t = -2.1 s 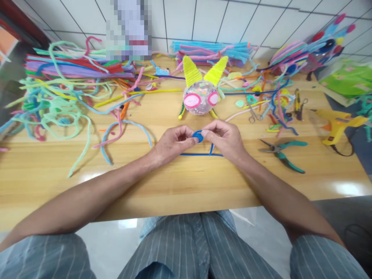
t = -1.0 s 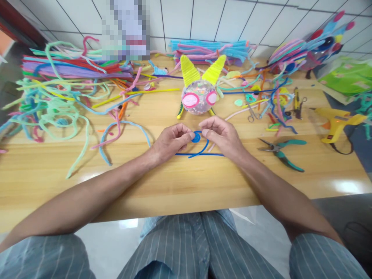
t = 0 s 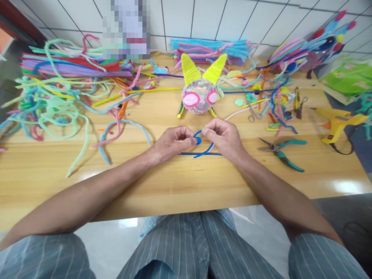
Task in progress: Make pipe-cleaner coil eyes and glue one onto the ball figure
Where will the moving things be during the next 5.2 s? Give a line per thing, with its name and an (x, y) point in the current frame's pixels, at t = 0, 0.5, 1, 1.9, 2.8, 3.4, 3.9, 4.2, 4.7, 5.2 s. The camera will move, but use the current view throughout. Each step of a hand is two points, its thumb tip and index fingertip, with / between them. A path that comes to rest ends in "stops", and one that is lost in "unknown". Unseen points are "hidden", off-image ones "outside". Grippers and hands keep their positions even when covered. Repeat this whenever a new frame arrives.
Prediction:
blue pipe-cleaner coil: (198, 140) (197, 139) (197, 142) (195, 133) stops
left hand: (202, 142)/(192, 143) (203, 142)/(192, 142) (202, 145)/(192, 143) (196, 133)/(189, 135) (201, 134)/(193, 136) (199, 134)/(191, 137) (199, 133)/(192, 135) (200, 134)/(192, 136) (197, 131)/(190, 133) (201, 136)/(192, 136)
right hand: (201, 131)/(206, 135) (198, 135)/(199, 136) (201, 135)/(204, 137) (197, 135)/(199, 139) (195, 136)/(201, 138) (197, 135)/(198, 138) (197, 135)/(196, 135) (196, 136)/(197, 136) (196, 135)/(197, 135) (196, 135)/(196, 138)

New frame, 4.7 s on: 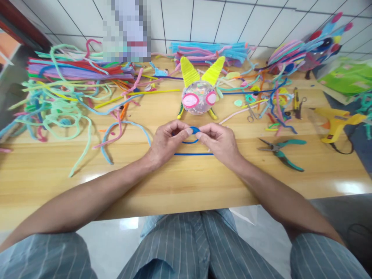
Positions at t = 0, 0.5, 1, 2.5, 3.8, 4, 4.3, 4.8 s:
blue pipe-cleaner coil: (195, 131) (195, 134) (196, 141) (194, 135) (195, 134) (195, 135) (196, 134) (195, 140)
left hand: (196, 131)/(190, 134) (200, 135)/(192, 136) (200, 136)/(195, 138) (198, 131)/(191, 134) (197, 132)/(191, 136) (198, 134)/(193, 138) (199, 136)/(195, 133) (200, 137)/(197, 138)
right hand: (196, 135)/(197, 135) (195, 136)/(196, 138) (197, 138)/(199, 143) (194, 136)/(193, 140) (195, 135)/(195, 139) (193, 136)/(197, 141) (193, 136)/(197, 139) (197, 139)/(199, 142)

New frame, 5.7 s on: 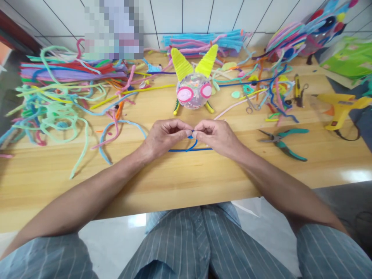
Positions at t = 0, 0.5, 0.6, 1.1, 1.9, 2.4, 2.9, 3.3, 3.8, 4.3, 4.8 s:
blue pipe-cleaner coil: (191, 136) (192, 134) (191, 134) (186, 127) (186, 126) (186, 127) (185, 127) (186, 124) (185, 120) (187, 121) (188, 124)
green-handled pliers: (277, 139) (277, 139) (277, 139) (277, 139) (282, 142) (281, 142) (282, 142) (297, 138) (223, 122) (211, 135) (207, 138)
left hand: (196, 134)/(192, 133) (196, 133)/(191, 133) (193, 133)/(190, 134) (188, 125)/(184, 127) (188, 130)/(180, 122) (185, 129)/(181, 123) (187, 127)/(183, 122) (186, 124)/(183, 119) (185, 116)/(181, 114) (187, 120)/(183, 116) (190, 121)/(186, 119)
right hand: (193, 135)/(195, 137) (193, 133)/(195, 134) (192, 133)/(194, 133) (199, 115)/(202, 117) (269, 150)/(285, 131) (276, 150)/(289, 131) (281, 149)/(288, 132) (291, 147)/(288, 130) (226, 130)/(227, 111) (211, 133)/(209, 117) (189, 126)/(189, 121)

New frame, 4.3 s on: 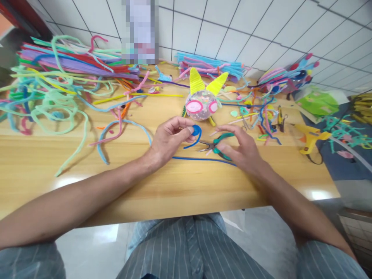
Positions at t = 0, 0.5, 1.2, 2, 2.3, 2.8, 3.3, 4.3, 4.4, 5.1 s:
blue pipe-cleaner coil: (196, 131) (196, 134) (195, 134) (193, 132) (192, 132) (192, 133) (192, 134) (194, 137) (193, 137) (196, 141)
left hand: (198, 131)/(193, 126) (201, 132)/(195, 129) (198, 133)/(194, 130) (195, 131)/(190, 127) (194, 131)/(191, 126) (195, 131)/(190, 128) (194, 132)/(190, 130) (198, 132)/(191, 136) (199, 132)/(191, 136) (199, 138)/(194, 140)
right hand: (215, 145)/(214, 129) (197, 136)/(198, 131) (199, 135)/(199, 131) (199, 138)/(198, 133) (198, 139)/(197, 135) (194, 140)/(194, 135) (194, 140)/(195, 137) (194, 139)/(198, 138) (193, 140)/(198, 139) (195, 141)/(199, 141)

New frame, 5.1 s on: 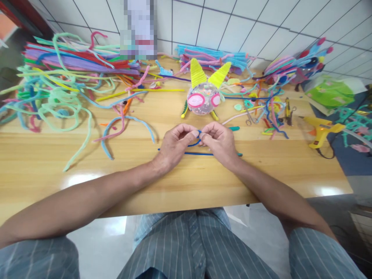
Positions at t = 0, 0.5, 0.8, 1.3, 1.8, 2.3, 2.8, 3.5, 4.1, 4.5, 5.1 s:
blue pipe-cleaner coil: (199, 136) (198, 132) (196, 132) (197, 134) (197, 134) (196, 129) (195, 128) (200, 128) (208, 137) (208, 139) (209, 140)
green-handled pliers: (214, 143) (214, 143) (214, 143) (214, 143) (214, 143) (214, 143) (227, 141) (222, 136) (220, 138) stops
left hand: (202, 132)/(197, 135) (197, 129)/(195, 133) (197, 129)/(193, 133) (198, 131)/(195, 134) (199, 132)/(196, 135) (196, 128)/(193, 130) (194, 125)/(192, 128) (203, 125)/(199, 129) (209, 134)/(203, 137) (210, 135)/(203, 140) (210, 136)/(205, 140)
right hand: (197, 135)/(202, 136) (199, 135)/(198, 132) (198, 135)/(195, 133) (203, 133)/(199, 135) (206, 129)/(201, 119) (227, 155)/(229, 131) (232, 147)/(227, 130) (225, 147)/(220, 128) (221, 147)/(216, 124) (220, 151)/(214, 130) (219, 150)/(213, 133)

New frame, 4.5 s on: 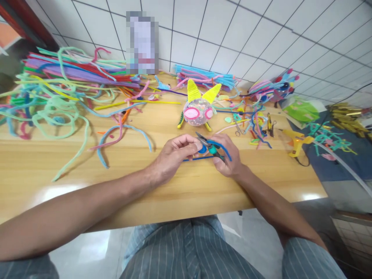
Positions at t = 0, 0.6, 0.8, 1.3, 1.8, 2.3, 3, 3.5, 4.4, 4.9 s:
blue pipe-cleaner coil: (203, 148) (204, 150) (204, 151) (199, 146) (198, 143) (195, 140) (197, 147) stops
green-handled pliers: (212, 149) (212, 149) (213, 151) (218, 150) (232, 148) stops
left hand: (204, 145)/(198, 149) (205, 146)/(200, 149) (206, 147)/(201, 150) (200, 144)/(196, 146) (199, 142)/(195, 144) (197, 141)/(192, 139) (198, 147)/(195, 148) (198, 146)/(195, 146) (196, 149)/(194, 151) (196, 147)/(194, 151)
right hand: (213, 160)/(207, 140) (212, 158)/(206, 143) (212, 160)/(207, 147) (220, 158)/(214, 144) (225, 151)/(227, 138) (198, 143)/(198, 141) (200, 147)/(198, 146) (197, 146)/(195, 144) (196, 147)/(193, 144) (196, 145)/(196, 142)

